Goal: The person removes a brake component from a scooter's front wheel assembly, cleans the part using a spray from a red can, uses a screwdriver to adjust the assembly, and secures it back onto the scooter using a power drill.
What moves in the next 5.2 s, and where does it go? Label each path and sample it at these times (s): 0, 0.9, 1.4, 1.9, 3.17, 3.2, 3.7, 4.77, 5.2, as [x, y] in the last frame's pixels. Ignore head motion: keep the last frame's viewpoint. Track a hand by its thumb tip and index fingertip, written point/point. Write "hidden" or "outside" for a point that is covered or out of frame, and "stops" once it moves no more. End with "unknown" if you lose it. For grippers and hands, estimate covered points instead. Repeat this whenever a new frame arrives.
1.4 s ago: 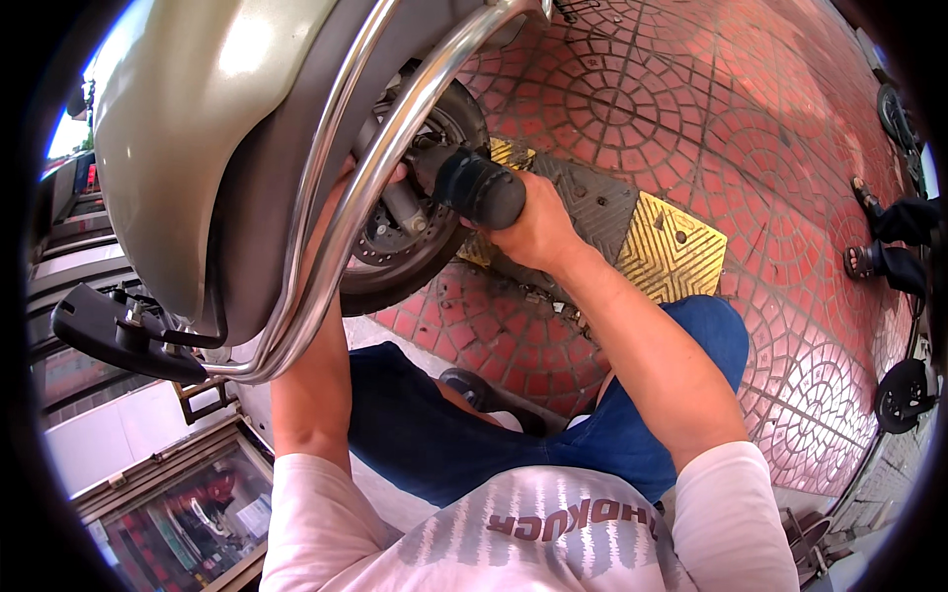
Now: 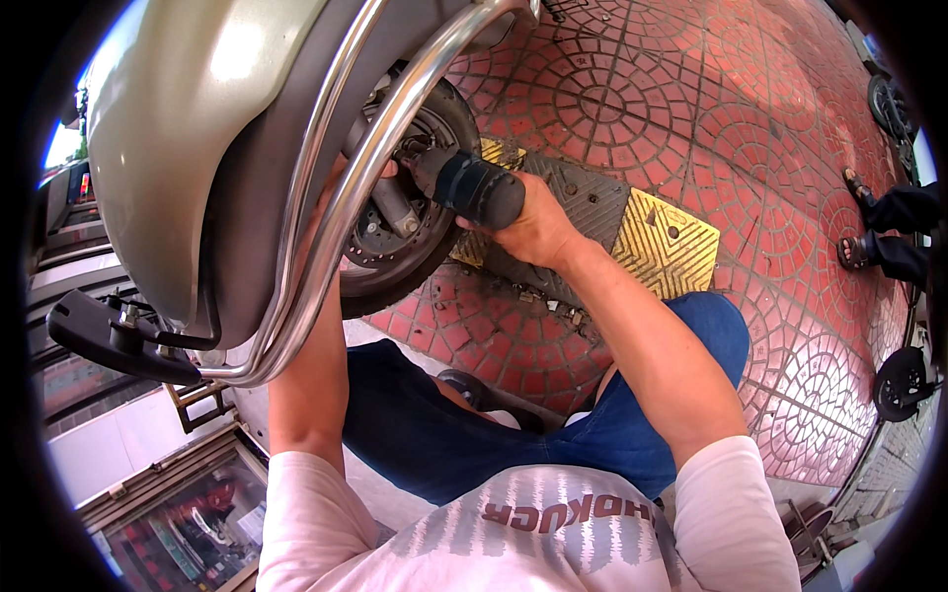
blue and grey cordless power drill: [471, 185] [472, 185] [473, 184] [473, 173] [472, 175] [472, 176] [475, 176] [529, 186] [555, 179]
left hand: [392, 165]/[381, 128] [390, 164]/[382, 145] [390, 161]/[381, 148] [395, 162]/[385, 137] [397, 158]/[379, 130] [396, 158]/[379, 131] [395, 154]/[375, 126] [430, 217]/[438, 217] [448, 212]/[464, 207]
right hand: [464, 221]/[467, 201] [474, 216]/[473, 202] [471, 220]/[472, 199] [456, 211]/[470, 186] [464, 214]/[467, 187] [463, 214]/[466, 187] [461, 212]/[465, 186] [499, 230]/[504, 199] [513, 215]/[521, 198]

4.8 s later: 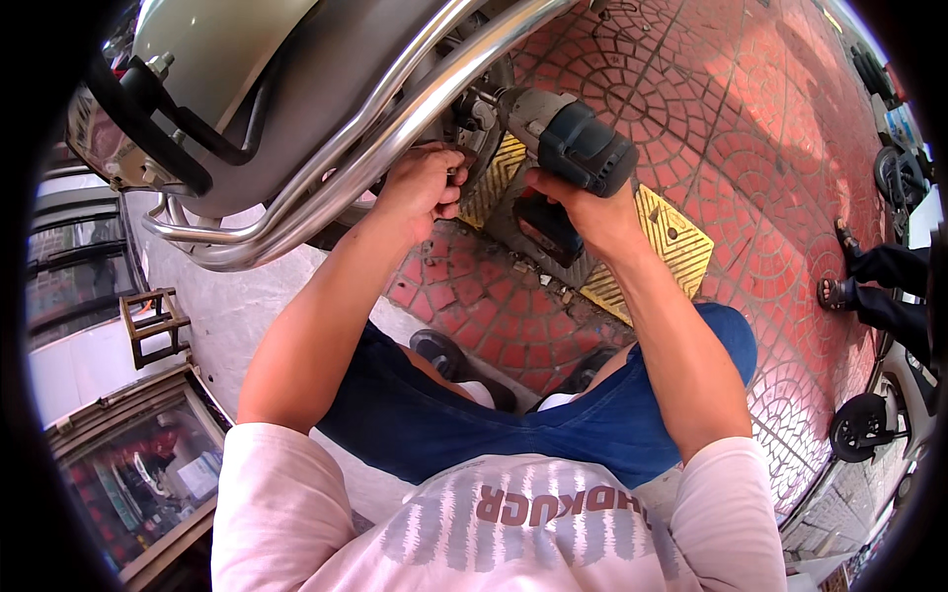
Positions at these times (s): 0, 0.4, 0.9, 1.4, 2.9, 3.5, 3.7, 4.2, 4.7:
blue and grey cordless power drill: [572, 144] [606, 139] [602, 152] [562, 174] [510, 186] stops
left hand: [459, 156]/[466, 158] [479, 155]/[494, 154] [473, 96]/[492, 102] [464, 115]/[476, 122] [398, 147]/[448, 117] [397, 149]/[443, 123] stops
right hand: [533, 178]/[543, 151] [558, 162]/[568, 149] [558, 189]/[568, 161] [540, 206]/[548, 176] [516, 215]/[517, 182] [500, 213]/[508, 190] [503, 210]/[504, 179] [492, 220]/[496, 199] [493, 215]/[499, 196]

